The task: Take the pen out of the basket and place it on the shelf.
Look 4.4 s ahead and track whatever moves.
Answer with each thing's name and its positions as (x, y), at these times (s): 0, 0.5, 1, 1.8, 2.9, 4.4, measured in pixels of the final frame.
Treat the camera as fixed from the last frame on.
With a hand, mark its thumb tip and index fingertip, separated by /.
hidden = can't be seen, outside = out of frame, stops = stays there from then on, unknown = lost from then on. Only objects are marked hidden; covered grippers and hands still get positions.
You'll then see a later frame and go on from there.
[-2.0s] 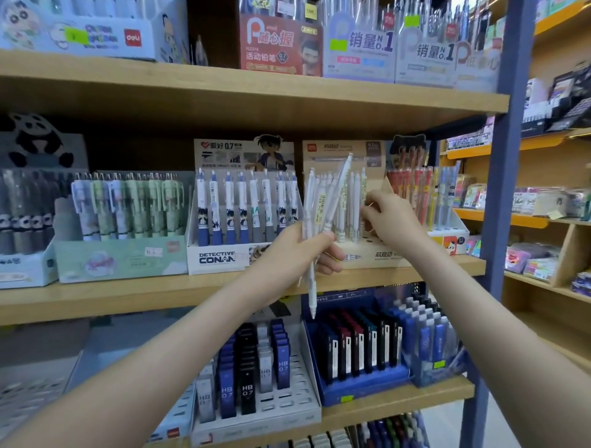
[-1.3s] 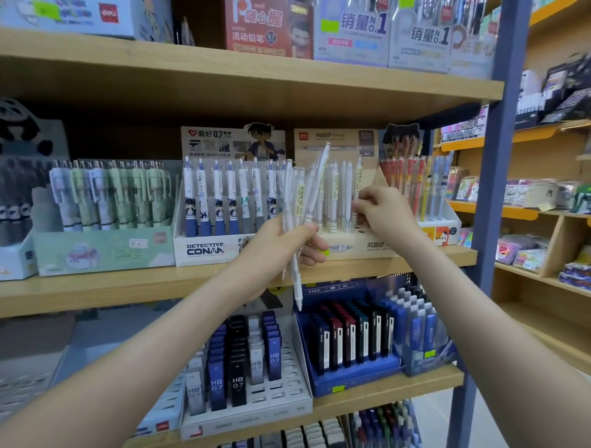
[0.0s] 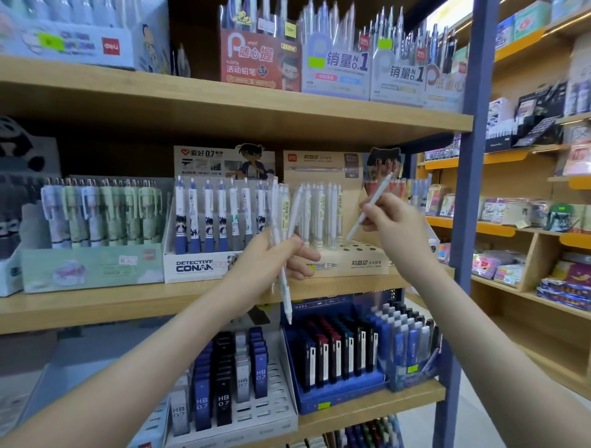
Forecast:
bunch of white pens: (282, 248) (293, 251) (291, 246) (287, 248) (290, 233) (333, 236)
white pen: (368, 207) (349, 210) (348, 209) (344, 215) (366, 212) hidden
left hand: (300, 236)/(305, 247) (311, 243)/(317, 251) (308, 237)/(314, 247) (305, 237)/(315, 246) (309, 227)/(317, 232) (360, 232)/(366, 243)
right hand: (368, 203)/(360, 205) (340, 210)/(350, 223) (339, 213)/(348, 224) (336, 229)/(344, 234) (367, 206)/(364, 207) (341, 213)/(341, 225)

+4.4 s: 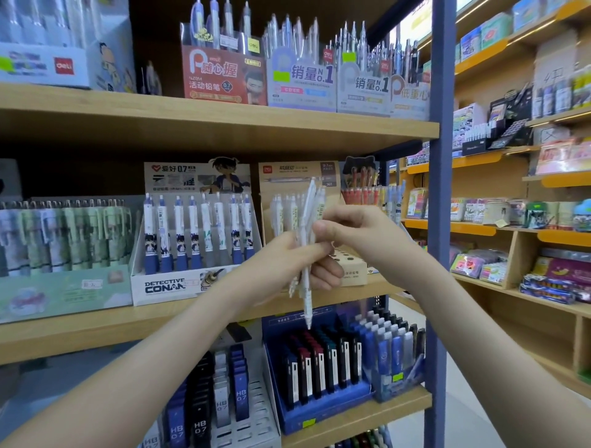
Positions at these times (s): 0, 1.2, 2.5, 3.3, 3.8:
bunch of white pens: (306, 248) (305, 232) (253, 221) (259, 217) (294, 235)
white pen: hidden (339, 228) (329, 204) hidden hidden
white pen: hidden hidden (260, 208) (265, 204) (305, 215)
left hand: (332, 242)/(339, 253) (319, 235)/(339, 237) (271, 217)/(289, 212) (278, 215)/(294, 210) (315, 232)/(333, 233)
right hand: (312, 224)/(312, 236) (341, 224)/(334, 219) (329, 204)/(326, 167) (329, 202)/(316, 187) (311, 203)/(306, 204)

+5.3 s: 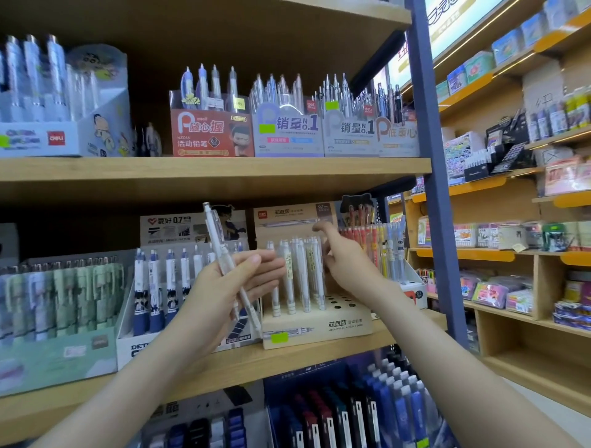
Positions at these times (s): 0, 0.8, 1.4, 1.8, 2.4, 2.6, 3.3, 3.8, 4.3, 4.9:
bunch of white pens: (231, 268) (262, 281) hidden hidden hidden hidden hidden hidden hidden hidden
white pen: hidden hidden (343, 245) (345, 254) (327, 257) hidden hidden hidden hidden hidden
white pen: hidden hidden (297, 267) (266, 256) (266, 262) (271, 264) (343, 249) (343, 254) (326, 259) hidden
left hand: (256, 260)/(273, 254) (293, 274)/(308, 275) (309, 280)/(324, 288) (278, 264)/(298, 279) (276, 272)/(298, 287) (283, 274)/(303, 289) (333, 290)/(326, 283) (310, 320)/(310, 280) stops
right hand: (327, 252)/(312, 226) (309, 228)/(309, 213) (361, 215)/(357, 215) (348, 228)/(350, 229) (327, 253)/(316, 234) (325, 242)/(321, 216) (342, 244)/(336, 244) (339, 246)/(342, 233) (325, 264)/(317, 222) (329, 274)/(320, 230)

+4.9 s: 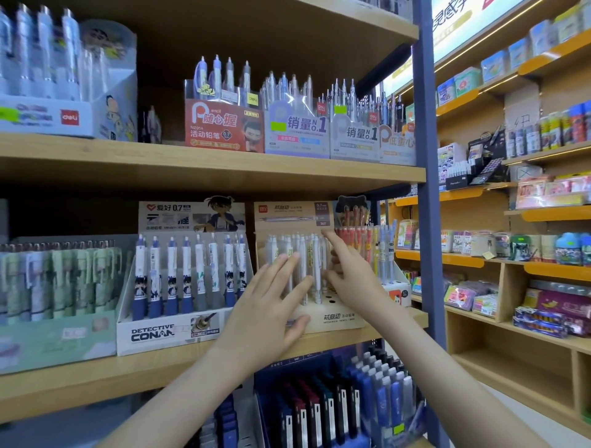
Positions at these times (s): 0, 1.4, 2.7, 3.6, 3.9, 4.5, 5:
bunch of white pens with green print: hidden hidden hidden hidden outside outside (273, 318)
white pen: hidden hidden hidden hidden hidden outside (388, 276)

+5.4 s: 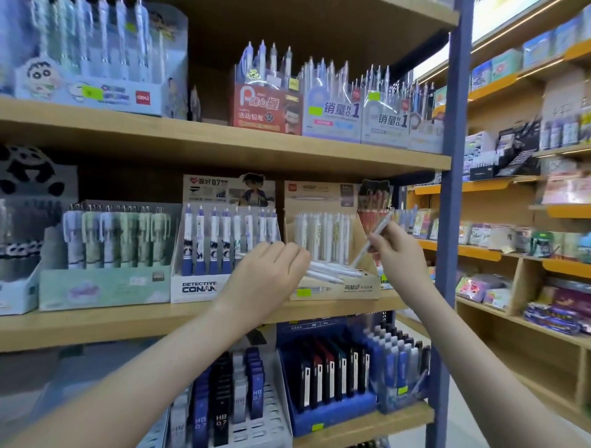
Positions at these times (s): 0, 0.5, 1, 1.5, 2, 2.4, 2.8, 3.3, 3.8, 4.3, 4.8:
bunch of white pens with green print: (319, 272) (304, 250) (304, 238) (299, 242) (326, 260) (298, 248) (302, 247) (309, 250) (312, 249) hidden hidden
white pen: (371, 239) (352, 241) (351, 242) (349, 242) hidden hidden hidden hidden hidden hidden hidden
white pen: hidden hidden hidden hidden (331, 279) (380, 252) (373, 238) (361, 238) (353, 245) hidden hidden
white pen: hidden hidden hidden hidden hidden hidden hidden hidden hidden (366, 257) (389, 230)
white pen: hidden hidden hidden hidden hidden hidden hidden hidden hidden (348, 263) (319, 245)
left hand: (282, 256)/(294, 260) (270, 264)/(280, 256) (308, 251)/(307, 258) (308, 253)/(311, 260) (334, 271)/(342, 270) (305, 259)/(311, 267) (309, 261)/(315, 272) (317, 260)/(324, 271) (323, 258)/(330, 268) (364, 272)/(374, 280) (334, 251)/(343, 257)
right hand: (373, 233)/(366, 236) (348, 236)/(350, 243) (348, 240)/(350, 239) (348, 247)/(351, 247) (337, 261)/(331, 263) (389, 235)/(383, 237) (376, 225)/(372, 223) (360, 225)/(360, 228) (346, 249)/(355, 240) (362, 256)/(359, 264) (389, 227)/(405, 195)

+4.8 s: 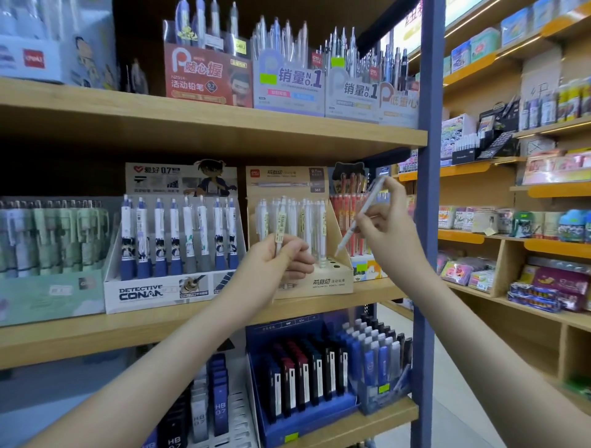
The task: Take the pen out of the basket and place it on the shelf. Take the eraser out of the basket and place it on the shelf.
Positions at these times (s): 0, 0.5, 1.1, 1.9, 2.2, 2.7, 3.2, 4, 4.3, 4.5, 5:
white pen: (360, 215) (337, 227) (333, 228) (329, 224) (329, 224) hidden hidden hidden hidden hidden hidden
white pen: (280, 236) (280, 247) (281, 246) (315, 241) (357, 222) (344, 228) (335, 231) hidden hidden hidden hidden
beige cardboard pen display box: (294, 237) (294, 237) (294, 237) (294, 237) (294, 237) (294, 237) (294, 237) (282, 230) (294, 278) hidden hidden
left hand: (298, 242)/(308, 248) (299, 246)/(309, 254) (301, 247)/(312, 255) (331, 252)/(344, 248) (335, 264)/(325, 227) (306, 282)/(309, 242) (308, 279)/(307, 243) (282, 301)/(289, 280) outside outside outside
right hand: (360, 212)/(377, 174) (334, 229)/(339, 184) (329, 232)/(330, 184) (311, 245)/(310, 245) (362, 210)/(356, 204) (337, 227)/(344, 185) (324, 245)/(331, 189) (314, 294)/(316, 258) outside outside outside

